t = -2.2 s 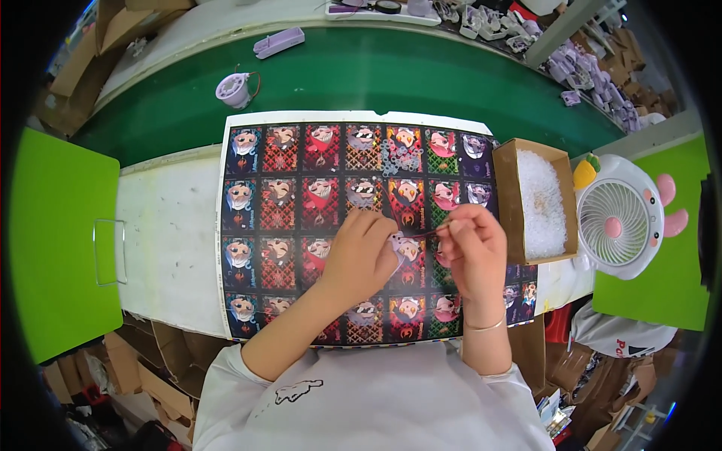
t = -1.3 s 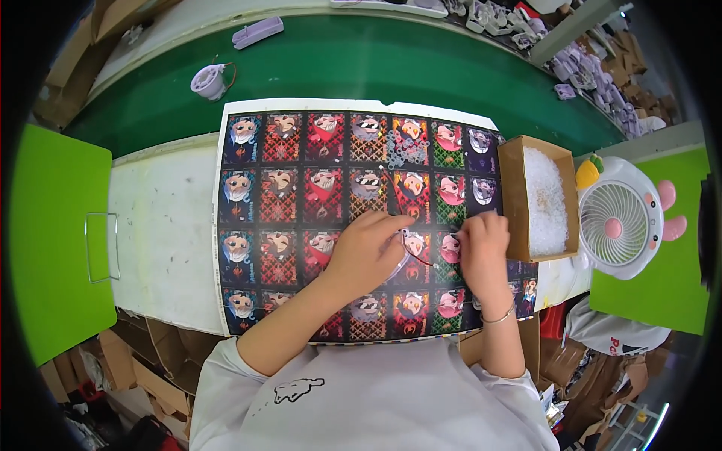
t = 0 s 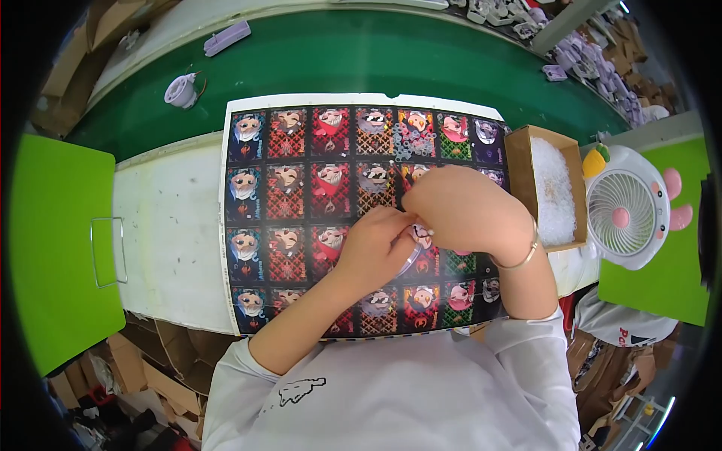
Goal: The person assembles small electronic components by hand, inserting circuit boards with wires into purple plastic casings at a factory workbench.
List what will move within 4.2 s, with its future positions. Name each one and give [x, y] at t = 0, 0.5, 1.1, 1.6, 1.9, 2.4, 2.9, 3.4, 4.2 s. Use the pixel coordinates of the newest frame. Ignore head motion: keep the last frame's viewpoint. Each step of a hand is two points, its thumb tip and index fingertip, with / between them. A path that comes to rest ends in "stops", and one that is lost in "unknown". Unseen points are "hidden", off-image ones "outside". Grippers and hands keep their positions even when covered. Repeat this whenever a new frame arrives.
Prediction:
purple plastic casing with wires: [408, 253] [417, 252] [408, 246] [347, 257] hidden hidden hidden hidden [377, 264]
left hand: [407, 235]/[415, 220] [412, 236]/[422, 227] [398, 224]/[408, 205] [404, 284]/[420, 264] [395, 273]/[410, 250] [401, 275]/[409, 262] [405, 276]/[405, 266] [394, 257]/[397, 237] [385, 250]/[396, 215]
right hand: [440, 223]/[439, 221] [446, 233]/[443, 229] [403, 271]/[413, 232] [449, 118]/[445, 110] [427, 169]/[429, 166] [427, 261]/[432, 258] [421, 267]/[412, 257] [424, 257]/[424, 250] [413, 247]/[399, 237]

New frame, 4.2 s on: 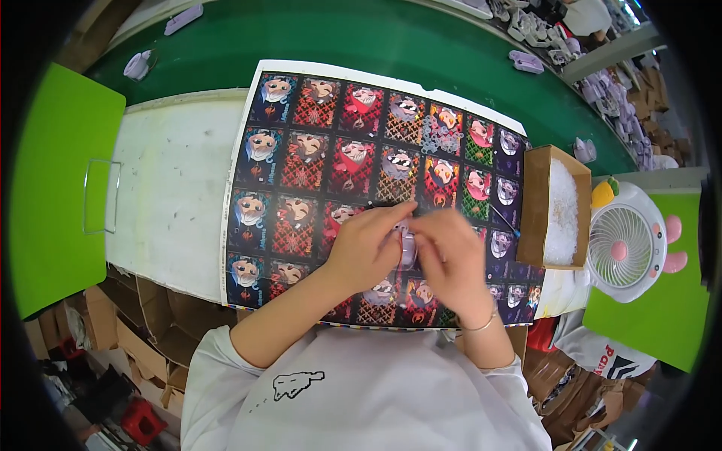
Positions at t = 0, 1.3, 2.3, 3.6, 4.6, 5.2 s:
purple plastic casing with wires: [404, 246] [406, 244] [391, 215] [454, 46] stops
purple plastic casing with wires: [584, 150] [584, 150] [584, 150] [516, 170] [416, 237] [415, 237]
left hand: [394, 238]/[412, 205] [392, 230]/[408, 202] [353, 218]/[354, 165] [372, 218]/[381, 221] [389, 245]/[408, 217] [387, 245]/[408, 221]
right hand: [424, 240]/[415, 226] [423, 237]/[427, 229] [383, 237]/[396, 189] [540, 181]/[499, 163] [391, 250]/[424, 224] [390, 250]/[424, 223]

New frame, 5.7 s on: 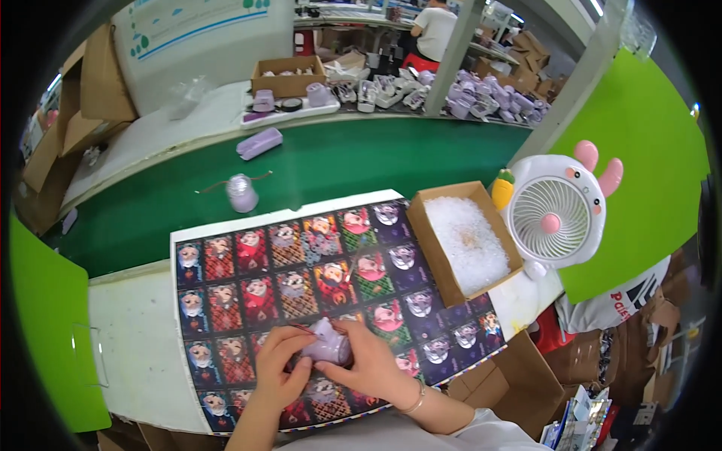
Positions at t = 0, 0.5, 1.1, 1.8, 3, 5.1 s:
left hand: [307, 359]/[311, 340] [306, 359]/[310, 338] [300, 357]/[306, 338] [297, 352]/[299, 334] [302, 358]/[303, 337] [332, 378]/[321, 346]
right hand: [320, 364]/[337, 322] [320, 365]/[337, 321] [317, 362]/[335, 320] [310, 359]/[328, 320] [312, 357]/[331, 322] [362, 358]/[362, 327]

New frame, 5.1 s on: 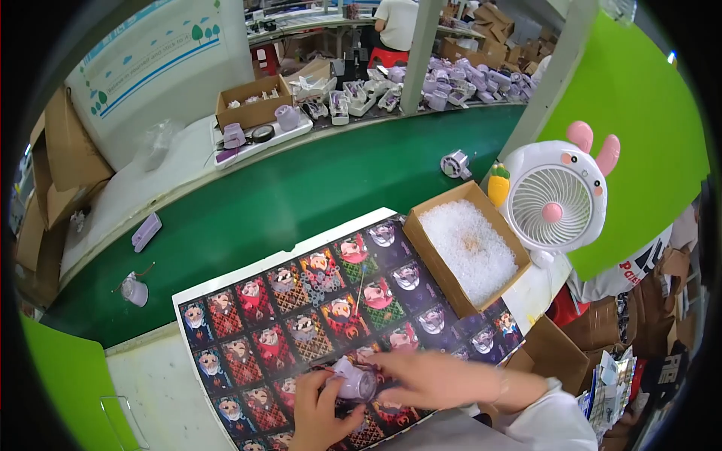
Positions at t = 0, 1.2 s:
purple plastic casing with wires: [353, 381] [332, 385]
purple plastic casing with wires: [456, 165] [474, 218]
left hand: [358, 408]/[341, 384] [346, 405]/[317, 385]
right hand: [383, 391]/[378, 358] [514, 240]/[438, 154]

